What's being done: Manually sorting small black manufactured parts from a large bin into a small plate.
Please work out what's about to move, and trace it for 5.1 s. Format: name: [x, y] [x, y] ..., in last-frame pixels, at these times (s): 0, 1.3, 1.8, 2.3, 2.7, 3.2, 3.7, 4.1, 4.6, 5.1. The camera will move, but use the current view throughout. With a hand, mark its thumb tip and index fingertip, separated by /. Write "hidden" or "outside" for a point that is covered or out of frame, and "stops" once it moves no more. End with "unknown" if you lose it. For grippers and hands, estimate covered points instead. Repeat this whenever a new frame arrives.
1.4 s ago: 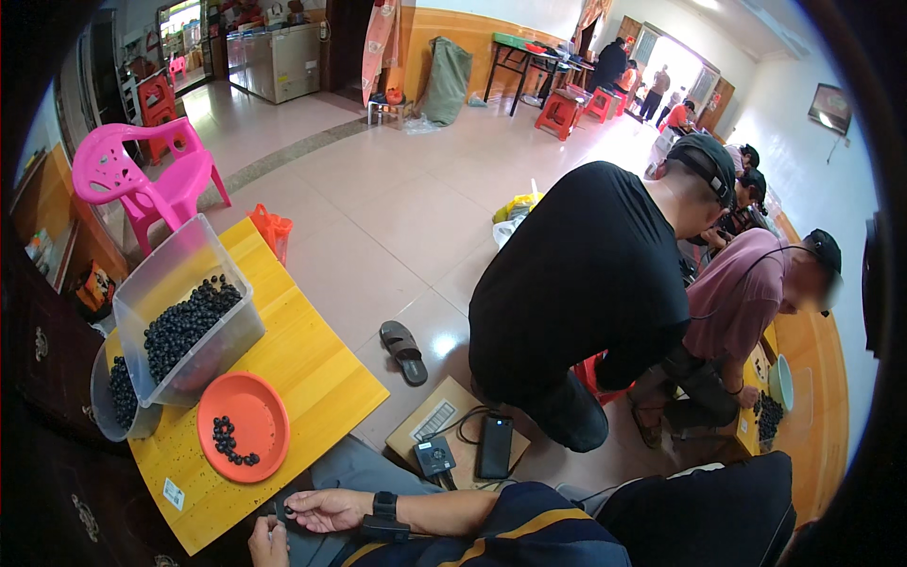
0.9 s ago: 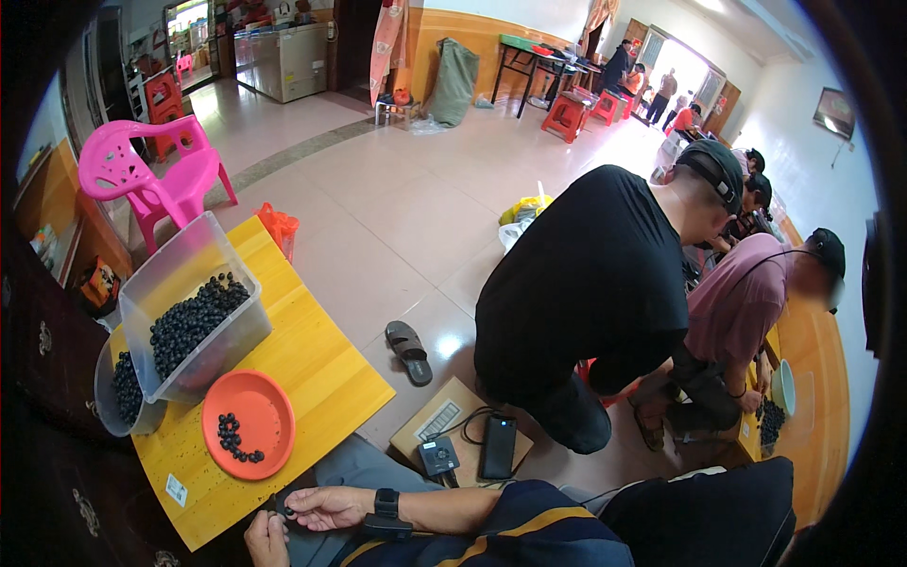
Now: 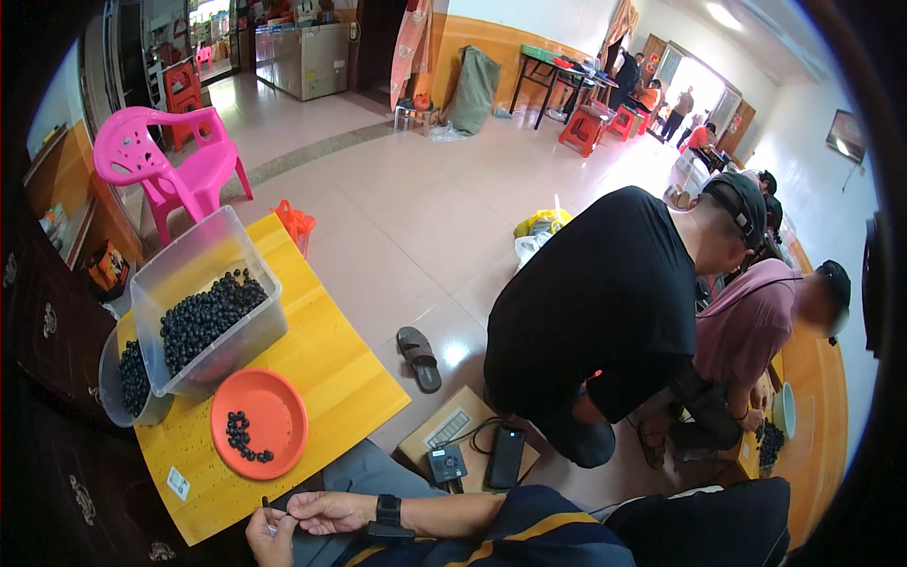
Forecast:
small metal trimming knife: [268, 509] [263, 508] [269, 513] [268, 518] [267, 528] [280, 522] [277, 520] [281, 518] [271, 523] [178, 460]
left hand: [289, 517]/[284, 516] [271, 514]/[274, 513] [283, 516]/[281, 518] [280, 520]/[281, 524] [282, 522]/[278, 525] [295, 517]/[279, 518] [299, 516]/[280, 517] [302, 519]/[285, 526] [289, 517]/[277, 514] [190, 468]/[191, 476]
right hand: [293, 508]/[291, 508] [292, 497]/[287, 500] [290, 515]/[291, 518] [287, 521]/[290, 524] [288, 506]/[284, 508] [294, 495]/[289, 498] [292, 501]/[285, 501] [295, 502]/[293, 502] [289, 499]/[288, 501] [277, 494]/[270, 479]

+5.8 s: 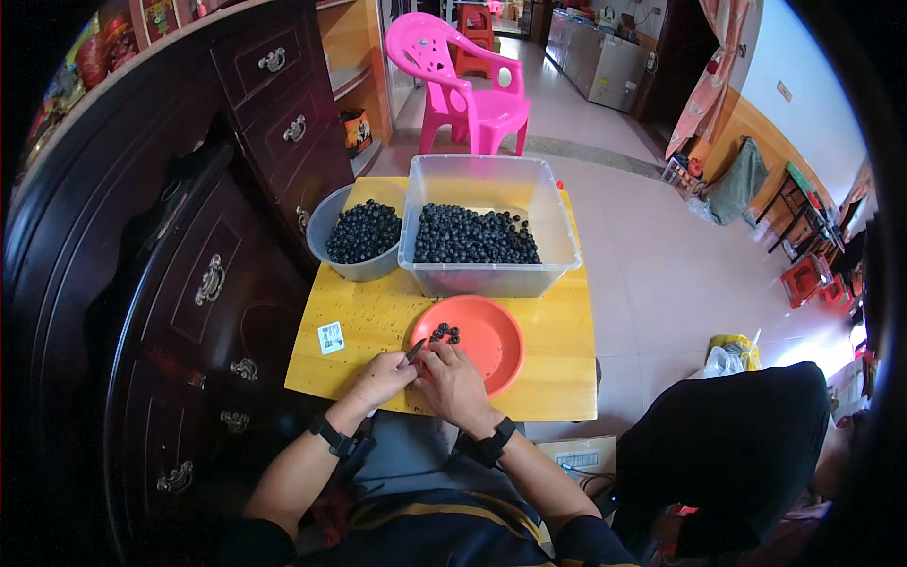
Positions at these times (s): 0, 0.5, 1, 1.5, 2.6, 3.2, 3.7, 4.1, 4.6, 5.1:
small metal trimming knife: [412, 353] [402, 352] [398, 356] [394, 347] [393, 350] [391, 351] [381, 354] [387, 363] [395, 386] [399, 400]
handful of small black parts: hidden hidden hidden hidden hidden [468, 363] [458, 374] [452, 375] [432, 388] [426, 404]
left hand: [414, 370]/[407, 376] [409, 367]/[401, 376] [409, 368]/[400, 375] [403, 362]/[395, 368] [400, 360]/[393, 368] [399, 363]/[392, 371] [393, 372]/[384, 377] [401, 380]/[392, 384] [414, 399]/[411, 391] [412, 409]/[415, 383]
right hand: [422, 383]/[424, 353] [419, 391]/[428, 375] [425, 383]/[439, 379] [431, 362]/[443, 354] [437, 354]/[448, 345] [473, 327]/[459, 328] [457, 344]/[442, 341] [454, 346]/[438, 348] [437, 358]/[416, 355] [421, 374]/[406, 374]

